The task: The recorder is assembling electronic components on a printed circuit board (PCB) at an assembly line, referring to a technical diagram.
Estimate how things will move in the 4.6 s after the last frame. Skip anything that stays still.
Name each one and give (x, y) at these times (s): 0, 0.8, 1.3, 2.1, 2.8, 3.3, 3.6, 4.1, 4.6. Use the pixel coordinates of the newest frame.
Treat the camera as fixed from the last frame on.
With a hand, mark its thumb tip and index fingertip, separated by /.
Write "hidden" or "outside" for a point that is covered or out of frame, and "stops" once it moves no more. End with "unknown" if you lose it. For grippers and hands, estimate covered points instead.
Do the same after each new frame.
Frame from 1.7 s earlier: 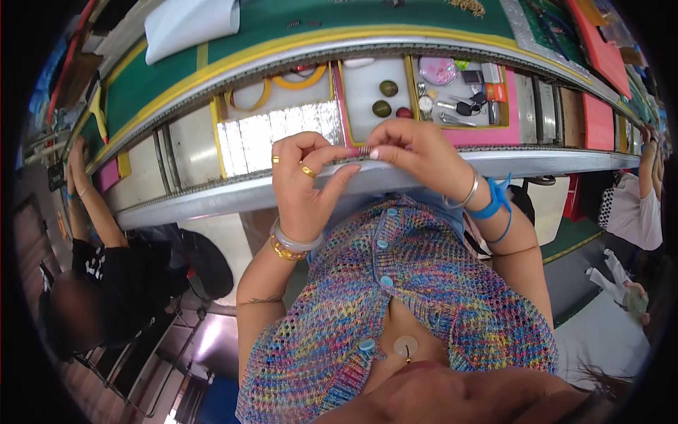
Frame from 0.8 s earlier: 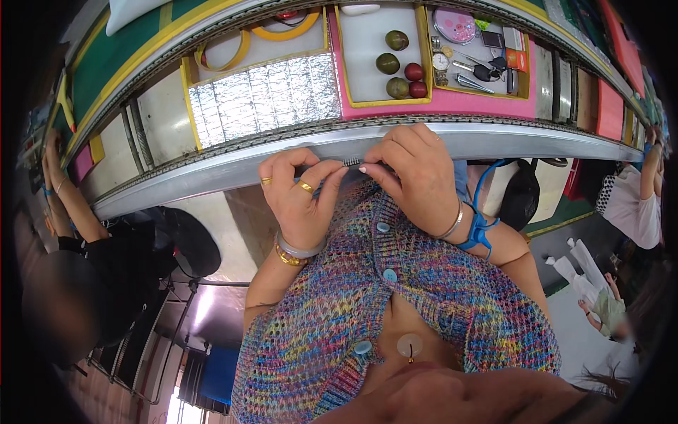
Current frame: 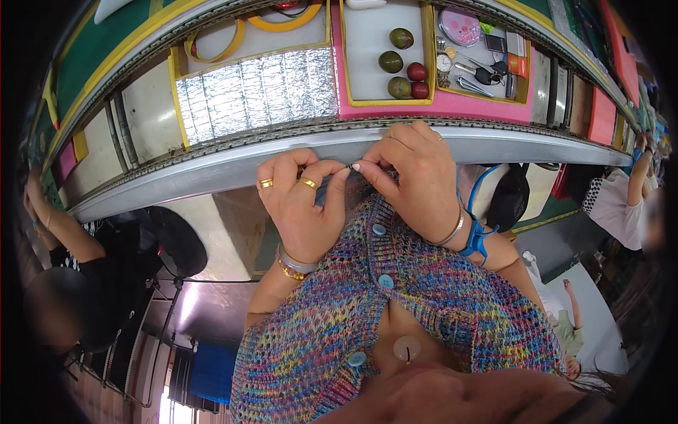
small black IC chip: (350, 166) (345, 182) (352, 170) (345, 164) (347, 161) (357, 101) outside outside outside
left hand: (342, 173)/(337, 168) (341, 188)/(327, 181) (343, 175)/(339, 166) (336, 171)/(330, 165) (336, 166)/(327, 164) (331, 102)/(334, 87) outside outside (310, 18)/outside
right hand: (365, 172)/(379, 166) (361, 191)/(353, 168) (363, 178)/(339, 139) (360, 169)/(370, 161) (363, 168)/(367, 152) (374, 112)/(376, 92) outside outside outside

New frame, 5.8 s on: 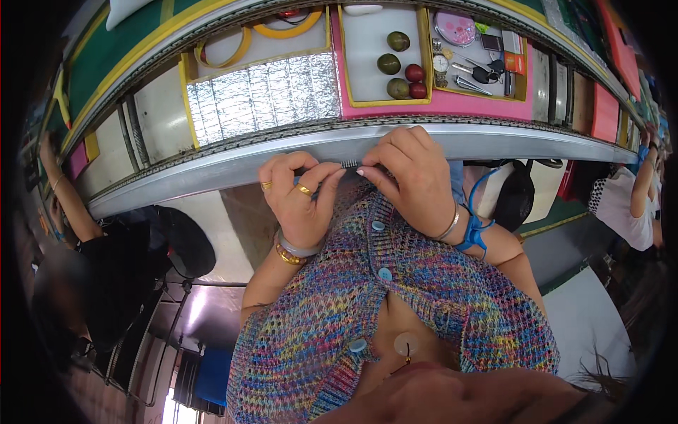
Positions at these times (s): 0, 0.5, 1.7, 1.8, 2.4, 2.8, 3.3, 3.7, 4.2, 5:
small black IC chip: (350, 164) (348, 167) (357, 167) (352, 165) (345, 160) (342, 162) (343, 155) (340, 86) outside hidden
small black IC chip: hidden hidden hidden hidden hidden hidden hidden hidden outside (362, 145)
left hand: (341, 175)/(337, 168) (341, 175)/(337, 169) (352, 177)/(348, 168) (347, 173)/(342, 163) (335, 170)/(330, 162) (334, 168)/(329, 164) (332, 164)/(325, 161) (317, 89)/(317, 76) outside (356, 154)/(347, 142)
right hand: (369, 173)/(376, 160) (362, 172)/(375, 164) (370, 172)/(356, 154) (368, 173)/(352, 153) (358, 170)/(366, 158) (358, 163)/(368, 157) (362, 167)/(360, 149) (371, 95)/(368, 72) outside (374, 150)/(348, 135)

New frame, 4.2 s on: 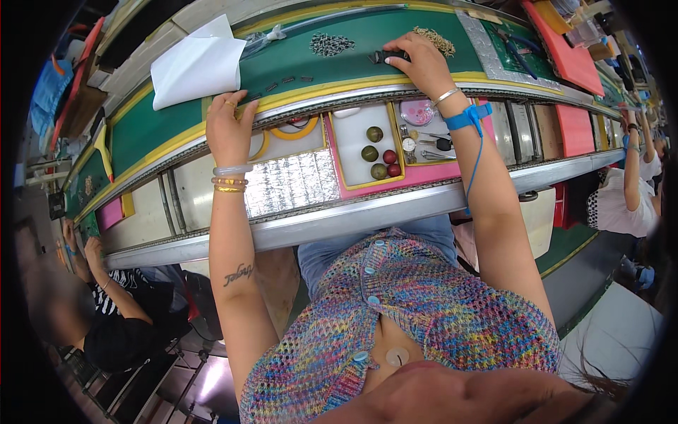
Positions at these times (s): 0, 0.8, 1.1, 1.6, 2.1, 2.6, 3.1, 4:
small black IC chip: (390, 55) (352, 214) (342, 226) (339, 229) (339, 230) (338, 226) (348, 234) (343, 230)
left hand: (254, 104)/(247, 101) (348, 222)/(341, 214) (338, 235)/(331, 230) (335, 236)/(328, 232) (335, 235)/(329, 233) (333, 235)/(328, 234) (347, 243)/(336, 235) (339, 236)/(334, 232)
right hand: (391, 60)/(388, 44) (359, 217)/(341, 208) (361, 234)/(357, 219) (350, 234)/(354, 225) (350, 232)/(355, 226) (349, 234)/(353, 222) (358, 238)/(353, 224) (353, 232)/(358, 224)

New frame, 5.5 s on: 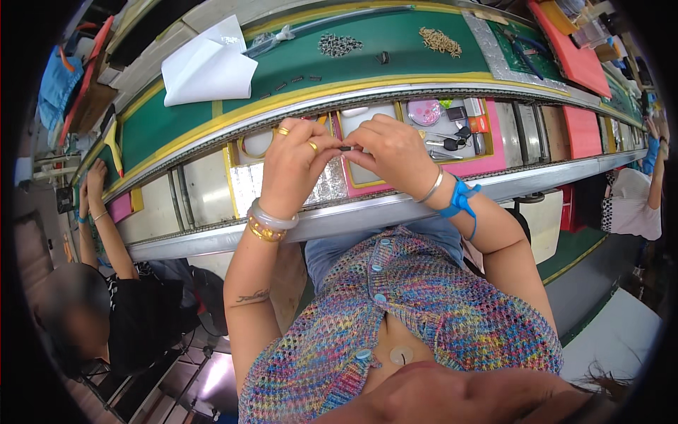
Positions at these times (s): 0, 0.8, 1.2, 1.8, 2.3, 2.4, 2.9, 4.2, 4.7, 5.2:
small black IC chip: hidden hidden (377, 59) (370, 55) (367, 55) (364, 55) (348, 62) (360, 228) (358, 230) (364, 227)
left hand: (335, 154)/(337, 142) (315, 92)/(311, 79) (375, 69)/(368, 61) (363, 63)/(362, 56) (362, 61)/(358, 55) (362, 58)/(359, 52) (340, 61)/(338, 58) (353, 234)/(348, 229) stops
right hand: (349, 159)/(352, 146) (392, 49)/(393, 39) (387, 64)/(388, 51) (377, 61)/(377, 49) (377, 58)/(376, 50) (373, 62)/(374, 53) (381, 57)/(385, 40) (370, 233)/(375, 223) stops

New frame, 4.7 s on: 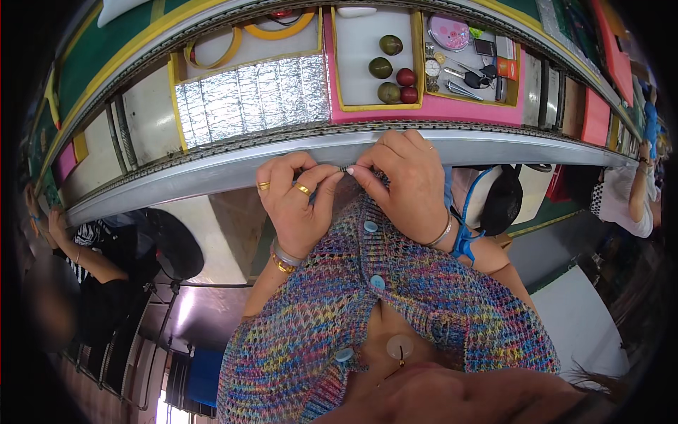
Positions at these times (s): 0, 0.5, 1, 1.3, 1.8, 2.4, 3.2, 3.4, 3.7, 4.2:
small black IC chip: (343, 169) (351, 167) (317, 175) (329, 171) (348, 165) (347, 165) outside outside outside hidden
small black IC chip: hidden hidden hidden hidden hidden hidden hidden hidden outside (358, 177)
left hand: (338, 175)/(333, 170) (339, 170)/(335, 168) (313, 179)/(310, 172) (349, 174)/(344, 168) (338, 173)/(335, 166) (337, 171)/(332, 168) (333, 124)/(328, 115) (333, 125)/(329, 117) (333, 134)/(332, 126) (353, 186)/(348, 177)
right hand: (358, 174)/(369, 167) (363, 175)/(375, 167) (341, 199)/(335, 179) (369, 181)/(349, 148) (363, 175)/(375, 164) (362, 170)/(376, 162) outside outside outside (366, 187)/(371, 167)

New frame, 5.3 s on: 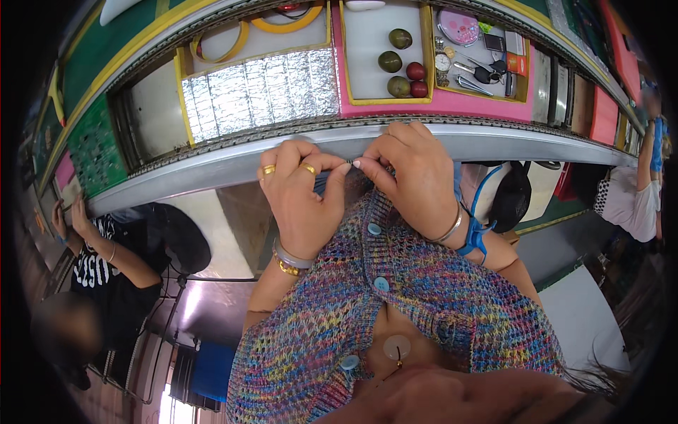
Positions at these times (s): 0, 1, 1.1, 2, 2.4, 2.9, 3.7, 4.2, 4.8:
folded white paper sheets: (121, 8) (121, 8) (121, 8) (121, 8) (121, 8) (121, 8) outside outside outside
green printed circuit board: (96, 152) (96, 152) (96, 152) (96, 152) (96, 152) (96, 152) (130, 126) (167, 104) (245, 86)
left hand: (343, 169)/(337, 167) (352, 166)/(350, 160) (350, 165)/(348, 159) (345, 165)/(337, 165) (346, 164)/(336, 163) (325, 187)/(316, 173) (101, 164)/(101, 163) (121, 158)/(121, 154) (121, 8)/outside
right hand: (364, 168)/(377, 161) (375, 170)/(377, 156) (376, 170)/(381, 154) (367, 166)/(382, 159) (372, 168)/(383, 150) (353, 185)/(355, 169) outside outside outside

